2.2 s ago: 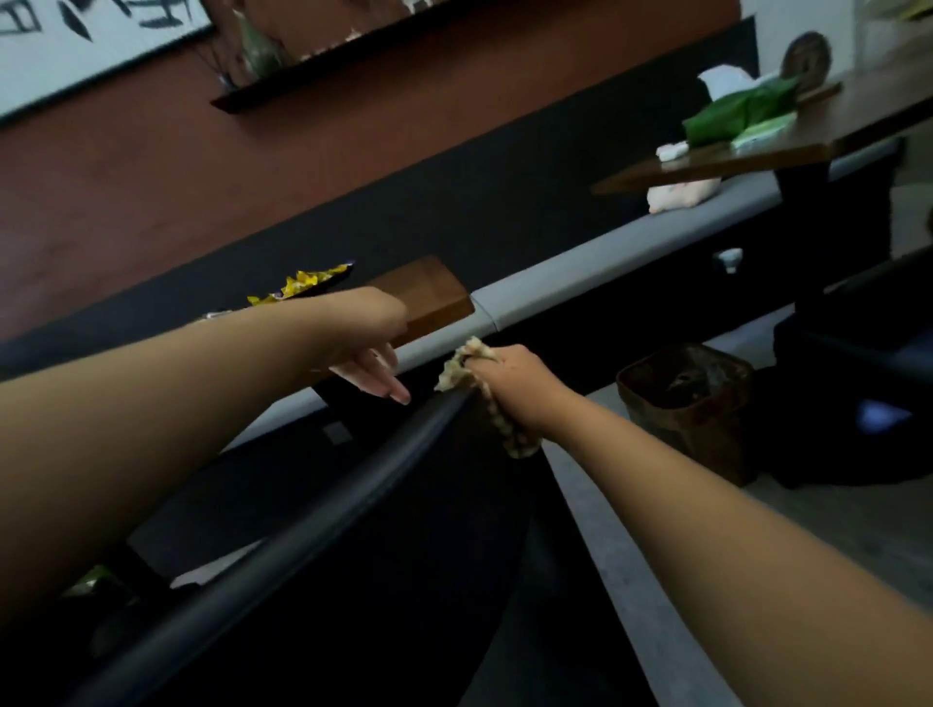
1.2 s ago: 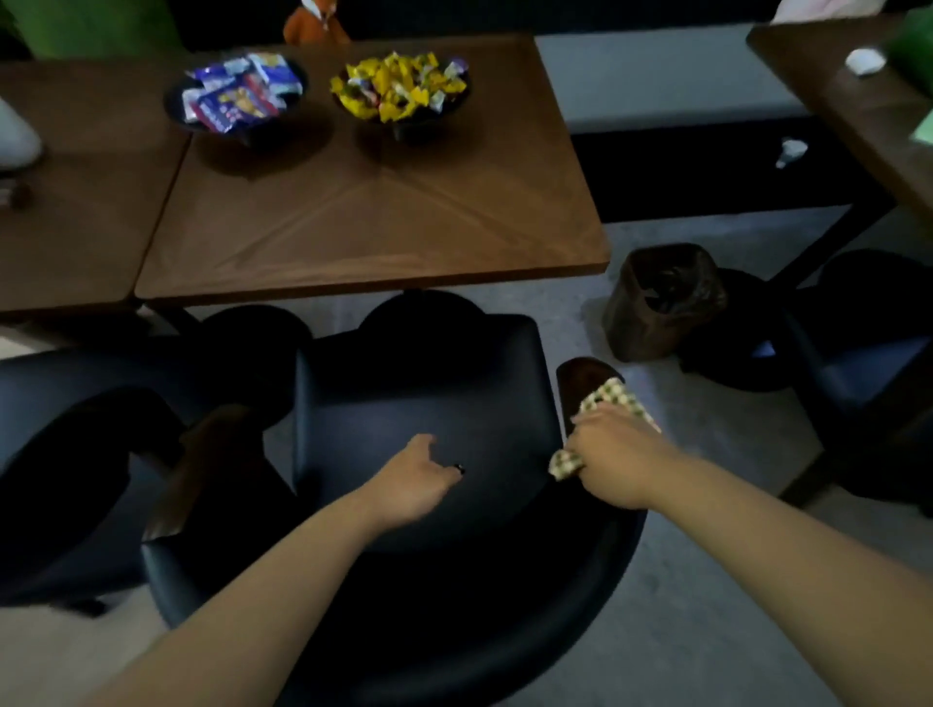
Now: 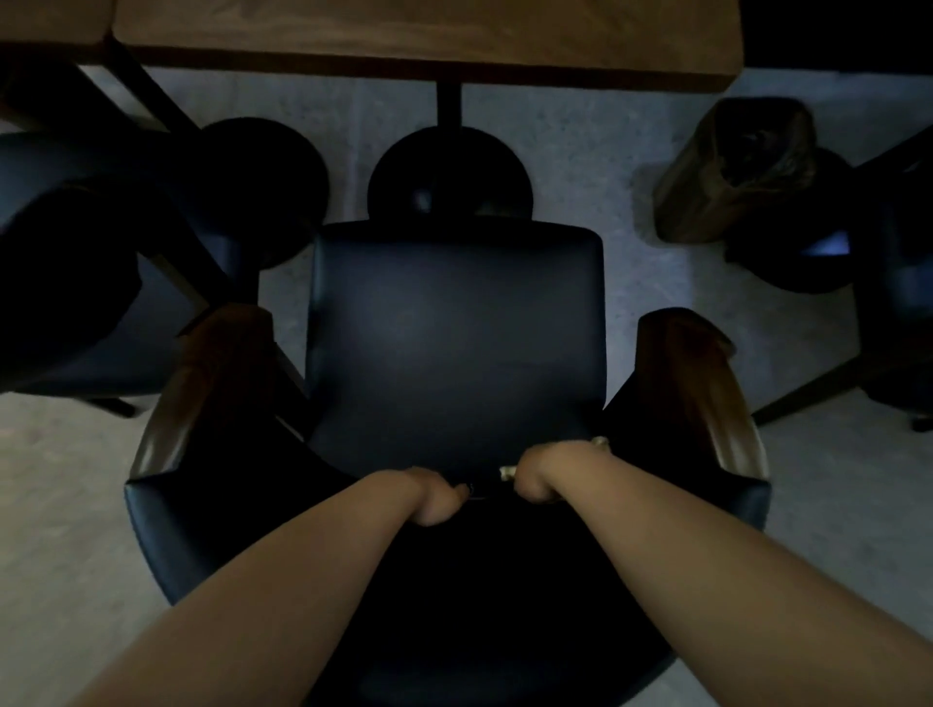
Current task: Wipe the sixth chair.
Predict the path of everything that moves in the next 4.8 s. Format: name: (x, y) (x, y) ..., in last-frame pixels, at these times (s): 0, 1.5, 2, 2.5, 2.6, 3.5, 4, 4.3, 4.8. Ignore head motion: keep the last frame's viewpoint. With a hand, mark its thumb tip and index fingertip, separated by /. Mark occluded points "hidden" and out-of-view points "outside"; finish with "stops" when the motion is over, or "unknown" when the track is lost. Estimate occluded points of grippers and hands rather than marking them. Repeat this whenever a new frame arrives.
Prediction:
yellow checkered cloth: (513, 472) (681, 384) (608, 429) (609, 331) (609, 353) (426, 273) (324, 291) (391, 280) (533, 284)
left hand: (469, 484)/(440, 483) (583, 360)/(574, 315) (579, 358)/(574, 313) (579, 358)/(575, 312) (580, 358)/(575, 313) (424, 421)/(369, 341) (426, 420)/(373, 340) (431, 421)/(371, 338) (470, 411)/(482, 322)
right hand: (523, 486)/(532, 476) (691, 354)/(671, 363) (609, 403)/(596, 413) (614, 322)/(598, 337) (615, 340)/(600, 355) (425, 269)/(437, 283) (326, 286)/(332, 286) (394, 273)/(397, 275) (538, 286)/(535, 277)

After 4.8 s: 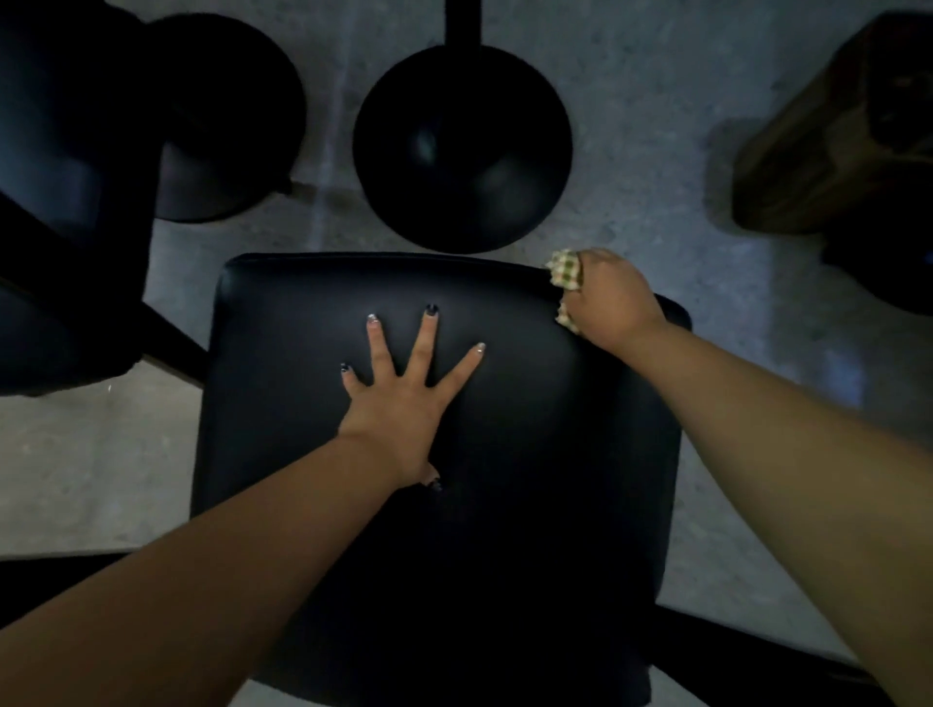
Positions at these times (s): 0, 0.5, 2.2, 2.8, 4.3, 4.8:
yellow checkered cloth: (567, 281) (687, 368) (265, 302) (216, 521) (426, 281) (466, 289)
left hand: (444, 483)/(477, 341) (444, 483)/(482, 343) (159, 480)/(163, 456) (93, 491)/(127, 478) (319, 435)/(247, 275) (306, 447)/(250, 271)
right hand: (575, 286)/(571, 270) (694, 344)/(675, 357) (277, 341)/(247, 286) (194, 516)/(213, 501) (441, 330)/(430, 265) (471, 333)/(472, 273)

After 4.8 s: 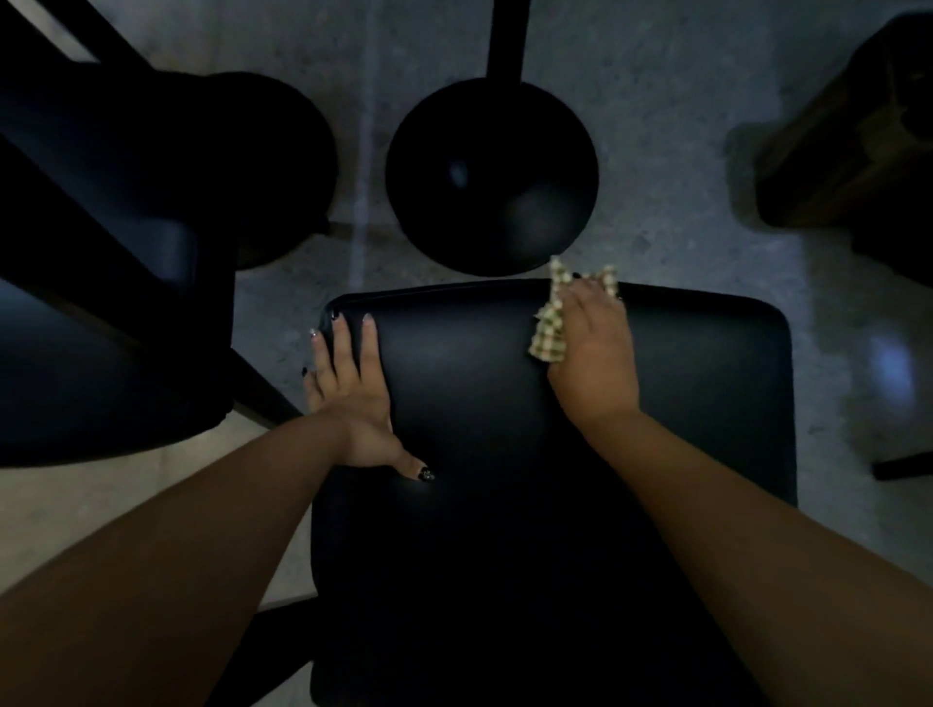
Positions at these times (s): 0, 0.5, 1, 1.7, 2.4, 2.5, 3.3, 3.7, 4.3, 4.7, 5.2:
yellow checkered cloth: (566, 309) (500, 316) (634, 301) (647, 308) (399, 306) (453, 305) (764, 405) (631, 409) (587, 416) (621, 377) (522, 406)
left hand: (433, 482)/(363, 311) (441, 484)/(375, 331) (465, 465)/(377, 340) (469, 459)/(378, 346) (482, 438)/(368, 351) (474, 458)/(371, 345) (467, 460)/(403, 339) (470, 468)/(454, 346) (463, 467)/(459, 341) (411, 467)/(399, 373) (332, 466)/(361, 384)
right hand: (575, 351)/(569, 293) (512, 350)/(495, 285) (634, 344)/(637, 289) (653, 351)/(649, 297) (405, 335)/(394, 282) (460, 334)/(447, 280) (737, 434)/(779, 391) (636, 451)/(626, 395) (586, 464)/(587, 405) (590, 421)/(615, 356) (537, 443)/(520, 396)

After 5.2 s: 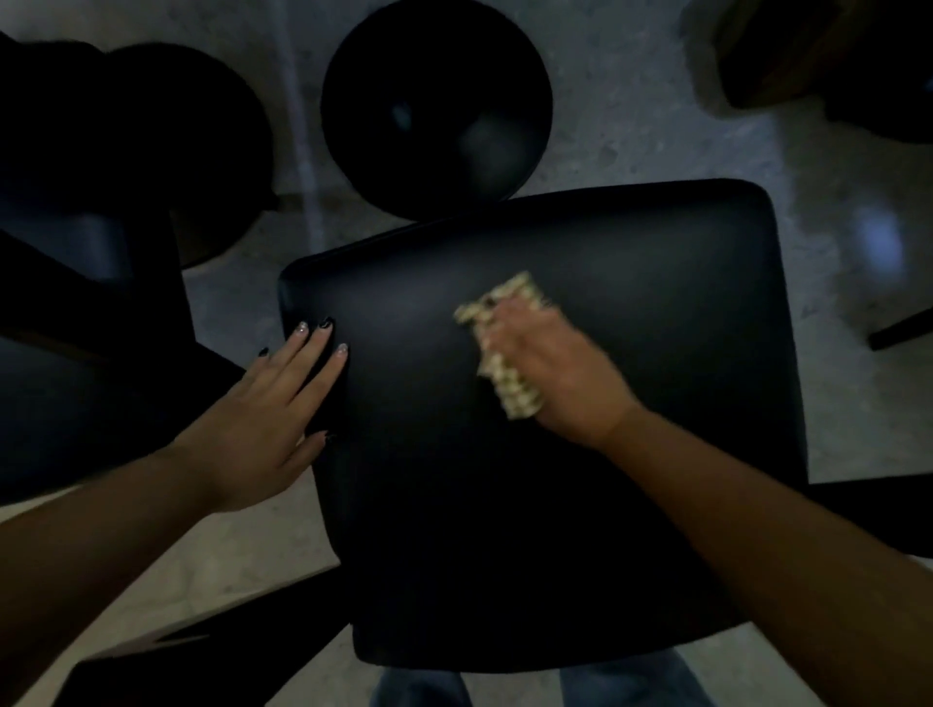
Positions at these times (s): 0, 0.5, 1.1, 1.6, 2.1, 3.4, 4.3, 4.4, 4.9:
yellow checkered cloth: (506, 340) (399, 380) (298, 308) (317, 390) (370, 535) (394, 518) (454, 284) (450, 344) (456, 580)
left hand: (323, 437)/(333, 348) (325, 440)/(290, 372) (315, 435)/(306, 389) (313, 466)/(319, 426) (315, 470)/(314, 430) (320, 457)/(329, 431) (333, 465)/(332, 352) (330, 464)/(330, 351) (331, 463)/(345, 342)
right hand: (528, 374)/(502, 329) (408, 427)/(384, 363) (277, 373)/(284, 300) (341, 441)/(306, 394) (402, 597)/(362, 564) (413, 583)/(381, 545) (488, 328)/(443, 291) (485, 390)/(435, 358) (481, 628)/(438, 614)

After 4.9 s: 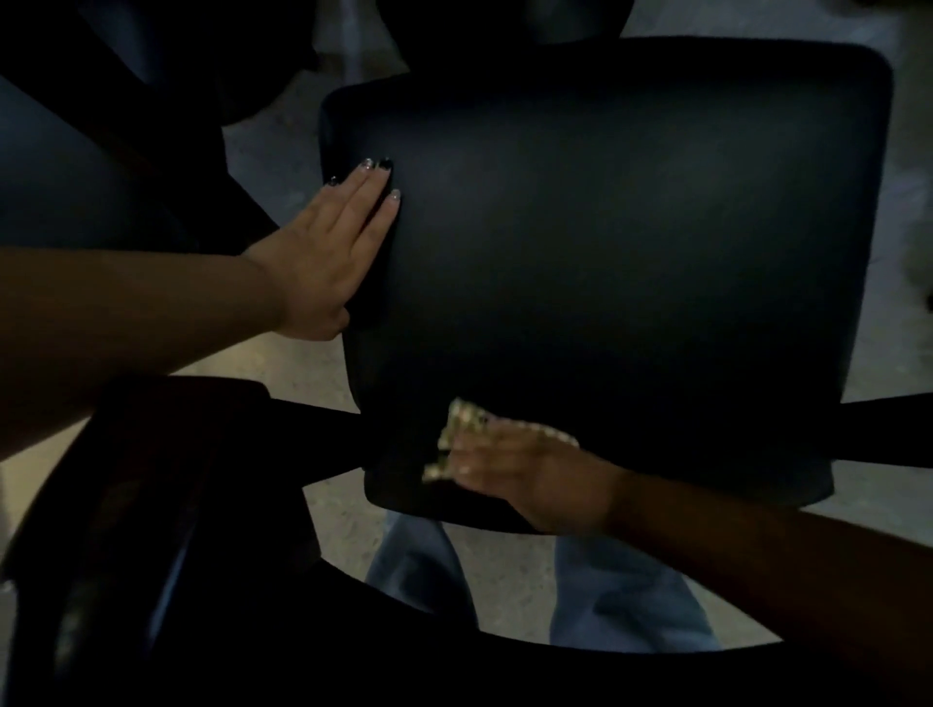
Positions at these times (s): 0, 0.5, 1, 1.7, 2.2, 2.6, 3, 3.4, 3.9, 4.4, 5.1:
yellow checkered cloth: (469, 439) (637, 112) (521, 405) (859, 220) (599, 294) (747, 477) (763, 496) (798, 499) (764, 421) (769, 493) (826, 478)
left hand: (359, 314)/(386, 179) (361, 302)/(491, 202) (384, 329)/(485, 190) (466, 369)/(573, 205) (465, 364)/(578, 210) (473, 372)/(575, 206) (470, 368)/(580, 213) (583, 246)/(639, 213) (574, 237)/(644, 210) (575, 222)/(644, 211) (570, 223)/(642, 214)
right hand: (488, 481)/(449, 465) (629, 194)/(612, 109) (537, 450)/(502, 431) (798, 257)/(857, 204) (569, 343)/(589, 282) (700, 459)/(763, 478) (727, 471)/(780, 504) (791, 489)/(818, 499) (738, 364)/(794, 364) (736, 464)/(785, 487) (787, 442)/(838, 476)

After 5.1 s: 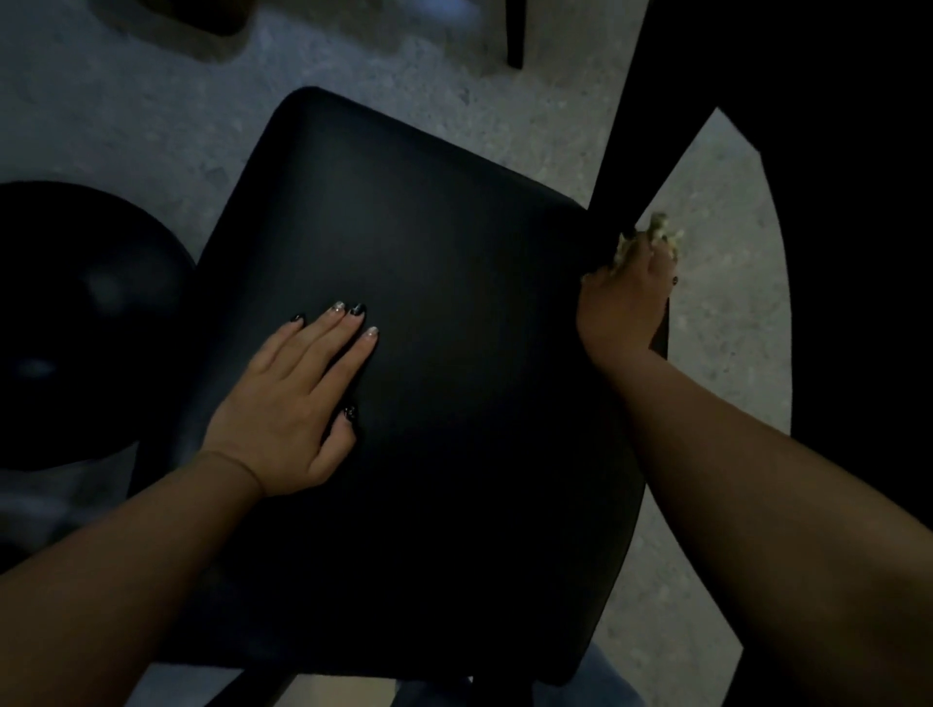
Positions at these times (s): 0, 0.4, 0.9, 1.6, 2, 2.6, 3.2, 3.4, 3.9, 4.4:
yellow checkered cloth: (650, 245) (574, 324) (650, 463) (646, 253) (611, 412) (578, 313) (592, 256) (574, 287) (497, 424) (550, 364)
left hand: (350, 409)/(365, 332) (359, 419)/(368, 335) (410, 463)/(479, 329) (408, 452)/(484, 330) (413, 459)/(483, 327) (361, 485)/(450, 356) (351, 505)/(429, 367) (351, 503)/(432, 367) (354, 506)/(432, 366) (360, 501)/(430, 364)
right hand: (612, 264)/(651, 234) (549, 371)/(559, 317) (604, 448)/(656, 450) (604, 277)/(647, 225) (570, 442)/(620, 389) (556, 367)/(568, 301) (586, 300)/(595, 223) (564, 342)/(571, 274) (515, 469)/(472, 424) (549, 420)/(544, 355)

